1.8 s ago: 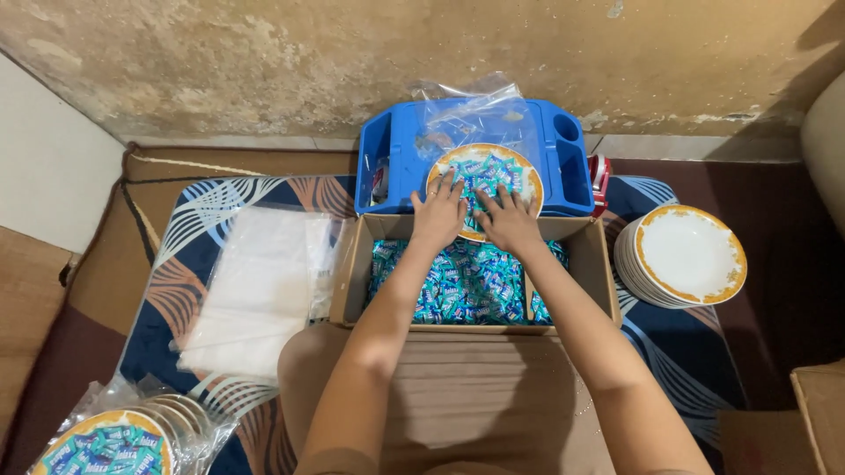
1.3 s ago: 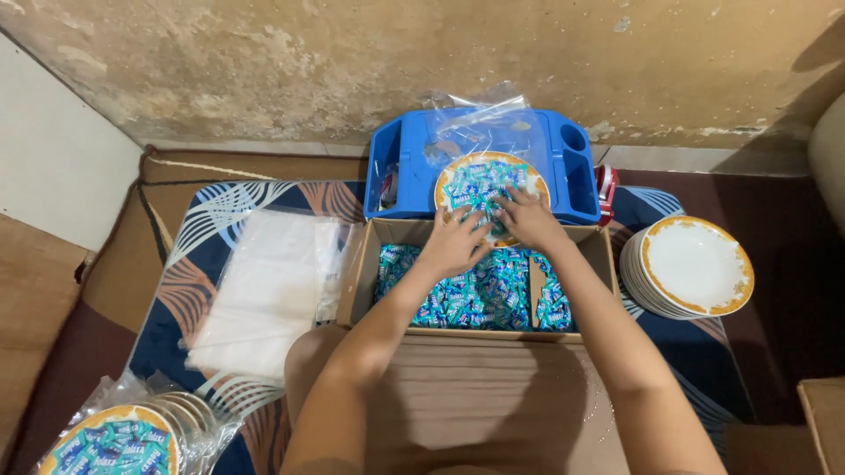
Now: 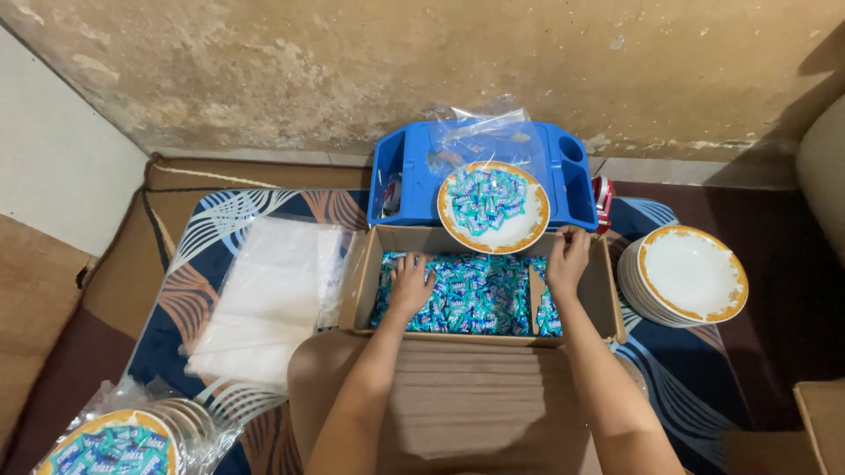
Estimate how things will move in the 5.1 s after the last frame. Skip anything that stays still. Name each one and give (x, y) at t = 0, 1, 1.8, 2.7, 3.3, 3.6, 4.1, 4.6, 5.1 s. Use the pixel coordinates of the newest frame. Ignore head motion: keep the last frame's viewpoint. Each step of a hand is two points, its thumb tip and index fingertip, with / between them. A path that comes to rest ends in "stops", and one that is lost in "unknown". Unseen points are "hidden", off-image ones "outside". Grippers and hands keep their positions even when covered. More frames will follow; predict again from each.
gold-rimmed white plate of candies: (494, 207) (480, 203) (476, 207) (484, 204) (476, 207) (474, 209) (465, 228) (451, 223) (450, 221)
clear plastic bag: (488, 140) (488, 140) (498, 144) (503, 144) (507, 149) (513, 151) (523, 157) (524, 158) (519, 153)
left hand: (433, 273)/(428, 264) (436, 222)/(425, 211) (429, 220)/(422, 211) (437, 222)/(427, 212) (425, 219)/(418, 211) (424, 221)/(418, 211) (411, 229)/(410, 220) (400, 229)/(399, 221) (399, 229)/(399, 219)
right hand: (559, 234)/(560, 233) (544, 227)/(536, 214) (529, 226)/(522, 209) (529, 212)/(531, 202) (518, 216)/(528, 210) (522, 214)/(532, 190) (535, 203)/(553, 186) (525, 211)/(527, 202) (509, 224)/(511, 210)

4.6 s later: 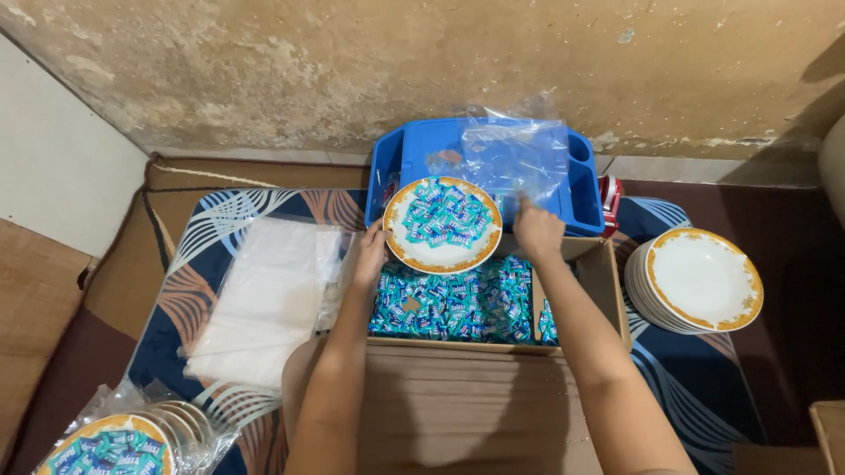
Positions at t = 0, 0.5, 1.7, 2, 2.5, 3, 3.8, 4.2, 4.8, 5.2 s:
gold-rimmed white plate of candies: (442, 224) (441, 223) (481, 218) (484, 233) (489, 220) (486, 222) (479, 215) stops
clear plastic bag: (516, 158) (511, 153) (511, 153) (500, 152) (483, 153) (474, 152) stops
left hand: (391, 231)/(390, 222) (390, 230)/(390, 220) (415, 227)/(413, 220) (442, 194)/(439, 174) (426, 200)/(434, 190) (429, 206)/(432, 201) (455, 211)/(453, 212) (447, 217)/(452, 203) (437, 214)/(441, 188) (436, 216)/(442, 192)
right hand: (518, 213)/(520, 203) (502, 225)/(505, 211) (514, 239)/(526, 227) (525, 249)/(535, 234) (523, 246)/(535, 231) (517, 247)/(531, 235) (504, 240)/(520, 230) (504, 238)/(523, 229) (457, 256)/(461, 245) (455, 227)/(461, 214)

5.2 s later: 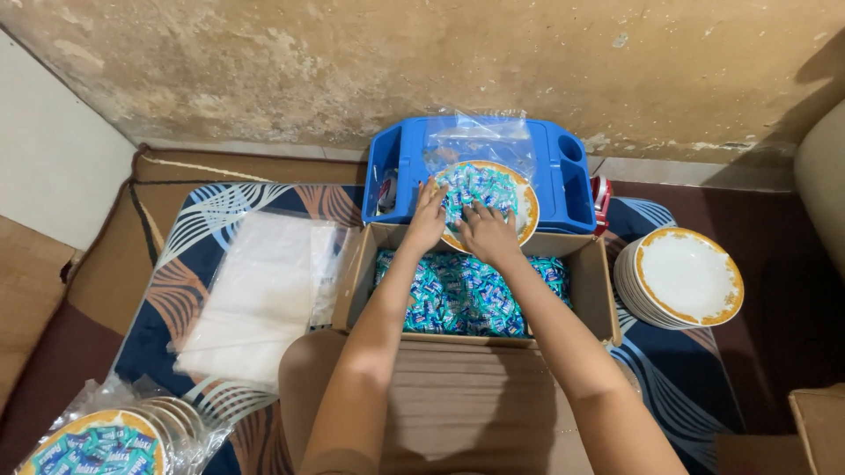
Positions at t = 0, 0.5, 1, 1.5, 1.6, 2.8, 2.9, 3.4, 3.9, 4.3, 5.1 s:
teal wrapped candy: hidden hidden hidden hidden hidden (442, 285) (443, 288) (459, 231) (454, 209) hidden hidden
teal wrapped candy: hidden hidden hidden hidden hidden (502, 295) (503, 295) (509, 299) (508, 297) (514, 297) (531, 234)
left hand: (441, 211)/(446, 186) (465, 235)/(464, 224) (442, 304)/(434, 285) (451, 349)/(451, 346) (467, 342)/(469, 345) (445, 294)/(442, 272) (445, 293)/(446, 282) (455, 241)/(464, 233) (450, 212)/(451, 203) (420, 282)/(416, 276) (416, 334)/(417, 329)
right hand: (460, 221)/(465, 209) (491, 239)/(485, 222) (497, 295)/(501, 288) (472, 346)/(467, 342) (476, 336)/(473, 332) (494, 301)/(499, 283) (494, 303)/(500, 282) (498, 306)/(500, 286) (499, 303)/(502, 285) (504, 302)/(503, 282) (521, 231)/(523, 218)

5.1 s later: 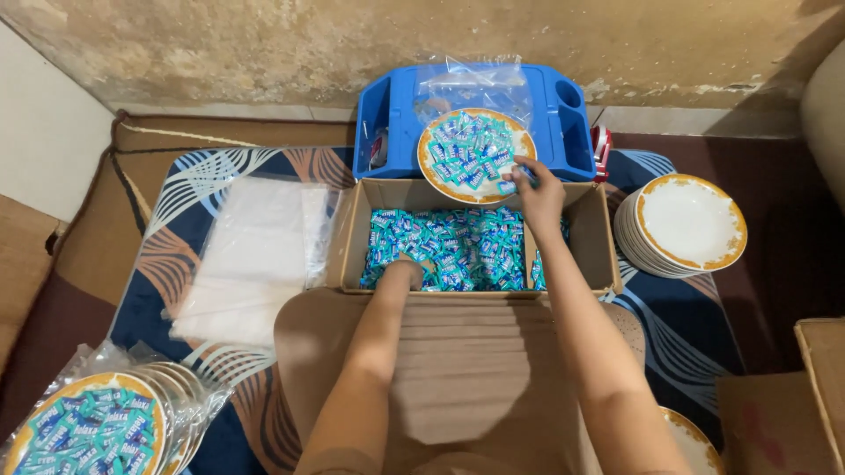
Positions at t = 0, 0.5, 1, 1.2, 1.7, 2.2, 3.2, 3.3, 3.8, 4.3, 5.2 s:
teal wrapped candy: (520, 174) (510, 155) hidden hidden hidden hidden hidden hidden hidden hidden hidden
teal wrapped candy: hidden hidden (429, 248) (431, 230) (427, 174) (450, 150) hidden hidden hidden hidden hidden
teal wrapped candy: hidden hidden hidden hidden hidden hidden (446, 268) (445, 249) (430, 236) (435, 184) hidden
teal wrapped candy: hidden hidden hidden hidden hidden hidden hidden (496, 255) (512, 241) (509, 240) (513, 229)
left hand: (412, 290)/(413, 285) (412, 286)/(412, 282) (437, 260)/(430, 246) (440, 239)/(431, 228) (442, 178)/(433, 168) (453, 163)/(452, 151) (438, 278)/(451, 267) (447, 258)/(449, 236) (436, 237)/(434, 235) (435, 190)/(437, 183) (419, 189)/(420, 169)
right hand: (511, 171)/(512, 158) (507, 162)/(508, 145) (539, 163)/(539, 148) (541, 188)/(544, 185) (503, 249)/(498, 243) (500, 252)/(499, 247) (486, 274)/(481, 269) (495, 256)/(489, 249) (504, 243)/(502, 238) (502, 244)/(500, 238) (509, 232)/(507, 225)

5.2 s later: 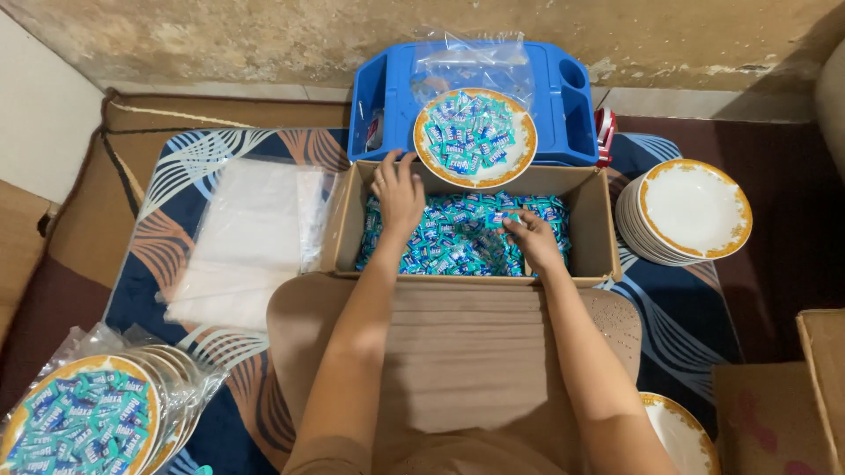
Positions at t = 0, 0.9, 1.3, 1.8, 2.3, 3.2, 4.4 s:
teal wrapped candy: (510, 218) (503, 149) hidden hidden hidden hidden hidden
teal wrapped candy: hidden hidden hidden hidden (423, 217) (473, 171) hidden
teal wrapped candy: hidden hidden hidden hidden (490, 246) (490, 243) (518, 181)
left hand: (414, 176)/(415, 155) (431, 281)/(440, 268) (425, 288)/(427, 279) (415, 286)/(417, 279) (428, 219)/(426, 211) (467, 176)/(479, 168) (430, 277)/(443, 265)
right hand: (505, 220)/(504, 213) (504, 149)/(505, 146) (554, 166)/(564, 161) (489, 294)/(480, 273) (492, 251)/(496, 245) (491, 249)/(486, 236) (527, 183)/(527, 181)

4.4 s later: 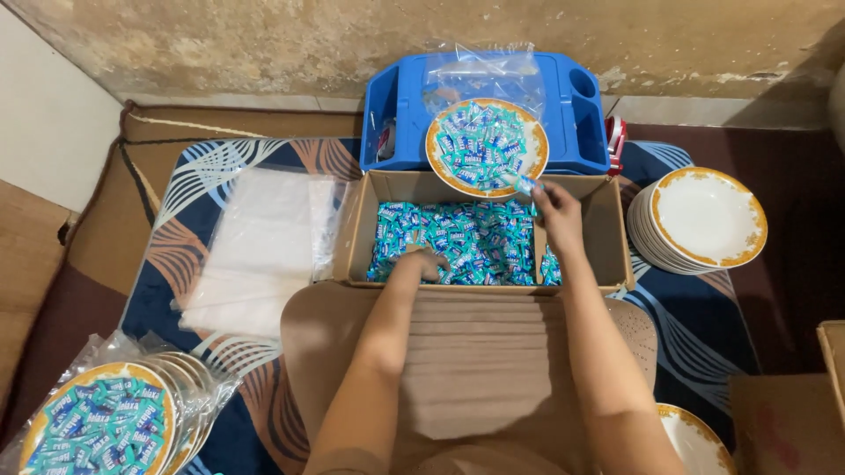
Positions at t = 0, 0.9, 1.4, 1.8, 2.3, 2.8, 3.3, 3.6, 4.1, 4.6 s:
teal wrapped candy: (524, 185) (523, 160) hidden hidden hidden hidden hidden hidden hidden hidden
teal wrapped candy: hidden (446, 231) (484, 191) (450, 156) hidden hidden hidden hidden hidden hidden
teal wrapped candy: hidden hidden hidden hidden hidden hidden (442, 218) (441, 184) (449, 144) hidden
teal wrapped candy: hidden hidden hidden hidden hidden hidden (504, 228) (512, 229) (531, 217) (512, 164)
left hand: (437, 281)/(449, 270) (444, 228)/(449, 226) (476, 191)/(479, 183) (452, 165)/(447, 147) (455, 283)/(461, 256) (455, 268)/(464, 265) (442, 223)/(446, 203) (436, 193)/(432, 171) (442, 157)/(447, 140) (429, 212)/(421, 204)
right hand: (534, 187)/(533, 185) (539, 161)/(534, 154) (496, 192)/(495, 181) (540, 180)/(540, 171) (497, 297)/(489, 266) (482, 273)/(478, 267) (498, 237)/(496, 213) (504, 235)/(502, 214) (524, 220)/(528, 206) (509, 165)/(508, 156)

